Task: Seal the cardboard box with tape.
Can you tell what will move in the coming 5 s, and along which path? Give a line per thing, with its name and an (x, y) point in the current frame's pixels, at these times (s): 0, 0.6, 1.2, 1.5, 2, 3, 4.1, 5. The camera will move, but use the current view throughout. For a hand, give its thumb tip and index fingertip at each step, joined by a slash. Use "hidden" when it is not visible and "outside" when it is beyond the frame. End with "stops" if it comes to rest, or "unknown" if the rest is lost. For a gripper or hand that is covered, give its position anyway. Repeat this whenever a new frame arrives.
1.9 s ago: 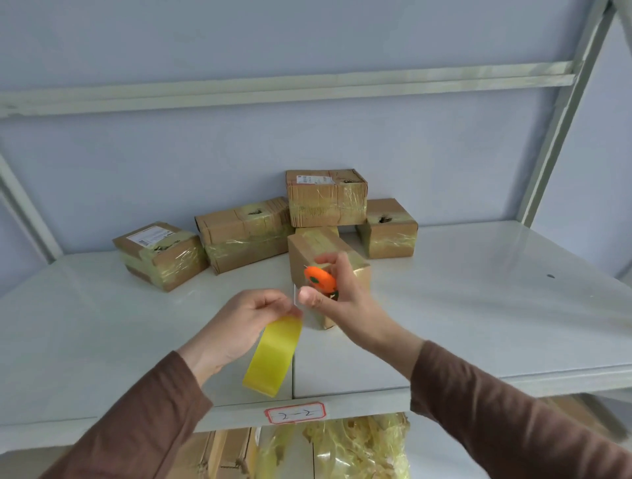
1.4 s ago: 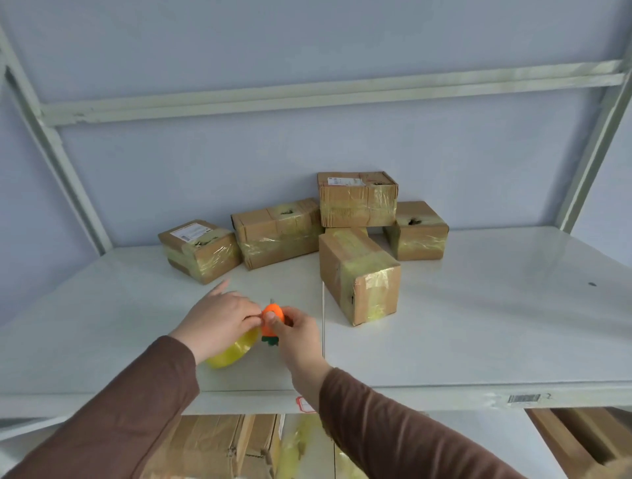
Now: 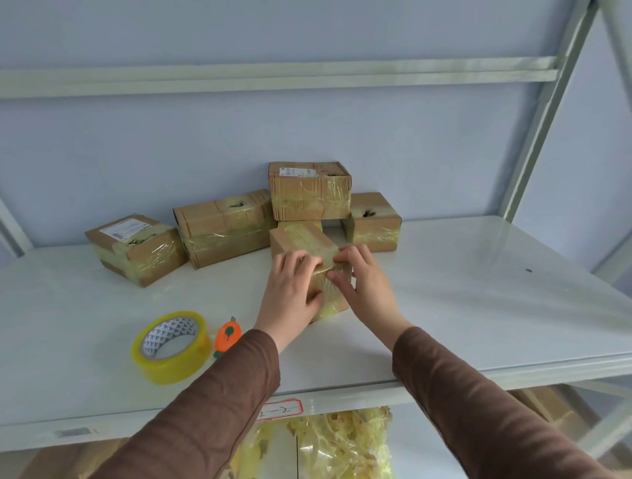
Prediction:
plain taped cardboard box: (312, 267) (322, 292) (323, 296) (323, 294) (324, 308) (323, 301) (324, 303) (388, 301)
left hand: (317, 292)/(317, 266) (269, 251)/(278, 234) (318, 286)/(322, 254) (276, 248)/(288, 262) (294, 271)/(268, 255) (312, 266)/(309, 238) (294, 256)/(294, 262) (377, 299)/(353, 271)
right hand: (329, 271)/(337, 262) (360, 295)/(344, 264) (333, 286)/(329, 255) (371, 241)/(366, 250) (361, 274)/(369, 251) (351, 273)/(349, 242) (364, 263)/(373, 273) (402, 315)/(419, 304)

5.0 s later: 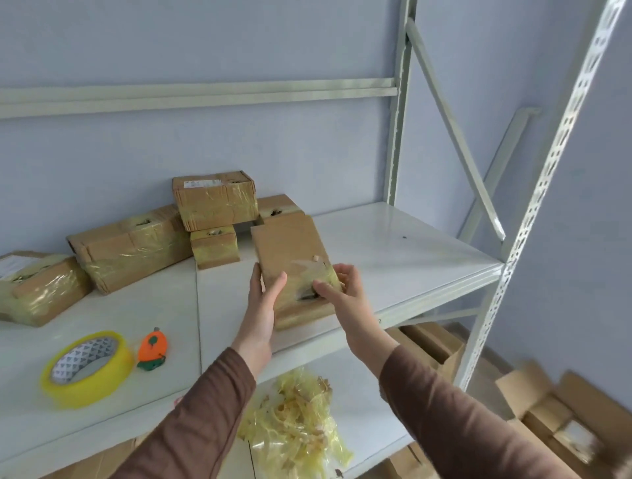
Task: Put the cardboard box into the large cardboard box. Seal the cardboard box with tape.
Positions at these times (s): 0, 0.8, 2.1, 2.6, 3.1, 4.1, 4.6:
plain taped cardboard box: (295, 269) outside (590, 417) (570, 416) (587, 403) outside hidden
left hand: (289, 271)/(270, 256) outside/(617, 357) (588, 414)/(569, 415) (562, 415)/(548, 416) (568, 395)/(549, 393) (541, 311)/(543, 305) (368, 299)/(372, 292)
right hand: (313, 282)/(325, 272) outside (602, 423)/(608, 432) (577, 427)/(581, 433) (587, 404)/(589, 407) (576, 302)/(571, 295) (415, 279)/(406, 266)

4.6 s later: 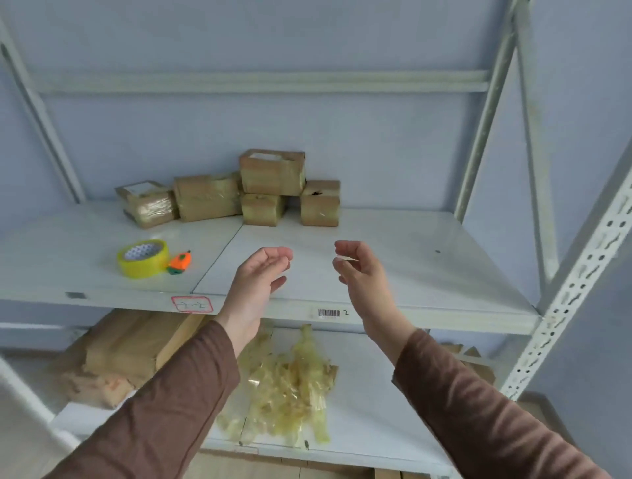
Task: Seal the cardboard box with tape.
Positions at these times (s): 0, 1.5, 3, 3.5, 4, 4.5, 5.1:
yellow tape roll: (143, 258) (143, 258) (184, 264) (251, 246) (274, 262) (278, 266) (279, 270)
orange carrot-shaped cutter: (180, 263) hidden (172, 210) (270, 211) (253, 211) (275, 222) (277, 227)
cardboard box with red print and holes: (273, 172) (272, 214) (263, 224) stops
left hand: (283, 262)/(292, 258) (217, 202)/(218, 194) (201, 237)/(210, 237) (260, 216)/(263, 220) (282, 173)/(281, 174) (295, 192)/(292, 195) (293, 192)/(293, 193)
right hand: (338, 261)/(335, 247) (282, 191)/(285, 198) (198, 217)/(204, 229) (283, 215)/(280, 223) (260, 223)/(260, 214) (277, 233)/(271, 236) (278, 237)/(272, 239)

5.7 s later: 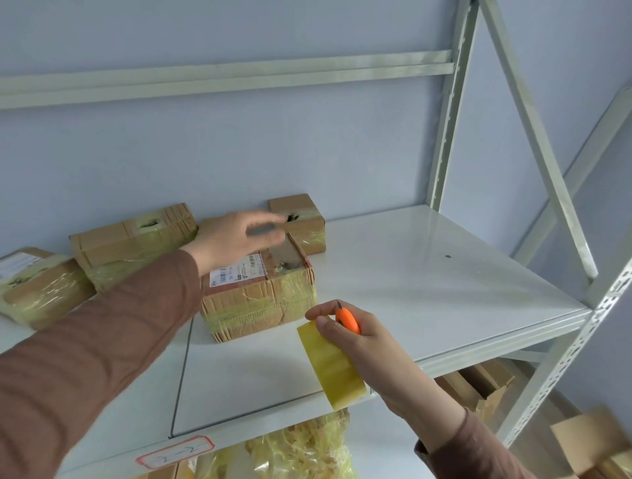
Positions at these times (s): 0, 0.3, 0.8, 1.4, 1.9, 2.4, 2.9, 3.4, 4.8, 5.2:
yellow tape roll: (331, 363) (329, 329) (331, 348) (307, 268) (304, 260) (318, 287) (280, 346) (276, 342) (244, 362) (231, 371)
orange carrot-shaped cutter: (347, 320) (355, 288) (350, 306) (342, 239) (347, 242) (349, 263) (301, 313) (323, 277) (271, 245) (270, 252)
cardboard box with red print and holes: (257, 287) (250, 286) (252, 286) (246, 304) (245, 303) (244, 304) (228, 278) (219, 275) stops
left hand: (286, 233)/(287, 217) (286, 286)/(293, 247) (278, 277)/(294, 256) (247, 242)/(264, 233) (279, 285)/(286, 243) (273, 271)/(292, 243) (242, 254)/(264, 224) (275, 298)/(281, 302) (261, 310)/(271, 321) (240, 314)/(253, 329)
right hand: (317, 313)/(308, 316) (323, 284)/(309, 282) (317, 302)/(306, 302) (313, 237)/(305, 221) (313, 237)/(308, 208) (320, 260)/(310, 242) (276, 309)/(270, 302) (294, 279)/(297, 264) (258, 250)/(265, 249) (255, 273)/(268, 248)

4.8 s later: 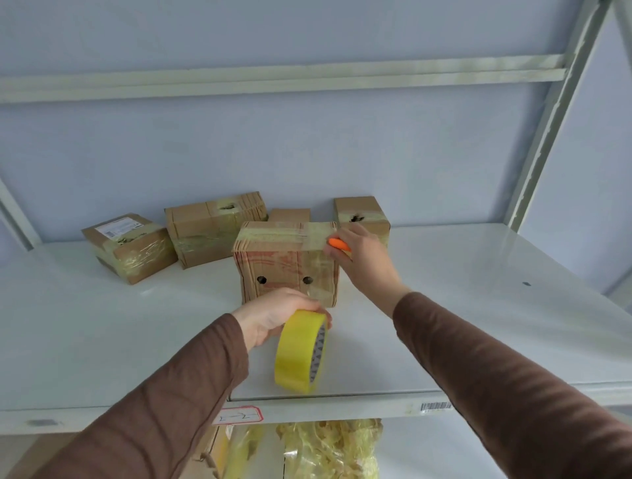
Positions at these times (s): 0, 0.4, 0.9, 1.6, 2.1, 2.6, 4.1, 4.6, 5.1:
yellow tape roll: (300, 351) (288, 356) (286, 356) (320, 337) (330, 317) (329, 323) (311, 235) (354, 297) (361, 334)
orange carrot-shaped cutter: (339, 244) (336, 250) (333, 253) (349, 320) (352, 292) (350, 298) (330, 252) (361, 269) (360, 300)
cardboard box with red print and holes: (287, 264) (287, 264) (287, 264) (287, 264) (287, 264) (287, 264) (281, 302) stops
left hand: (321, 304)/(329, 317) (301, 305)/(312, 321) (299, 304)/(313, 320) (308, 196)/(319, 207) (329, 217)/(320, 226) (322, 217)/(319, 232) (310, 275)/(312, 240) (313, 280)/(322, 245) (315, 285)/(329, 246)
right hand: (326, 246)/(332, 246) (319, 268)/(335, 246) (316, 271)/(332, 248) (320, 308)/(309, 286) (326, 277)/(321, 274) (327, 283)/(321, 278) (307, 243)/(322, 201) (344, 276)/(335, 249) (341, 304)/(335, 286)

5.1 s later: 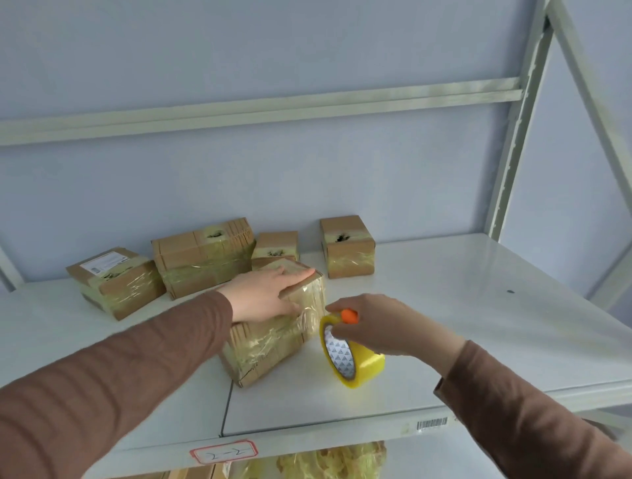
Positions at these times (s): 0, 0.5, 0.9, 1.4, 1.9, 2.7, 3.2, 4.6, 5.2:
yellow tape roll: (352, 352) (287, 249) (301, 268) (336, 343) (300, 283) (316, 321) (316, 301) (294, 364) (294, 364)
orange carrot-shaped cutter: (349, 317) (304, 253) (311, 247) (335, 306) (321, 291) (324, 294) (342, 270) (308, 334) (283, 275)
cardboard box with red print and holes: (273, 324) (261, 312) (260, 313) (260, 309) (249, 310) (249, 308) (248, 301) (245, 287) (245, 287)
left hand: (304, 305)/(316, 266) (274, 264)/(277, 265) (278, 284)/(292, 252) (278, 274)/(294, 250) (272, 283)/(279, 242) (271, 294)/(301, 278) (270, 267)/(288, 248) (278, 294)/(286, 306) (282, 308)/(301, 324)
right hand: (330, 323)/(323, 305) (279, 244)/(294, 203) (295, 255)/(292, 221) (319, 310)/(315, 291) (292, 285)/(306, 237) (298, 298)/(297, 284) (308, 272)/(305, 255) (279, 329)/(279, 323) (285, 278)/(286, 271)

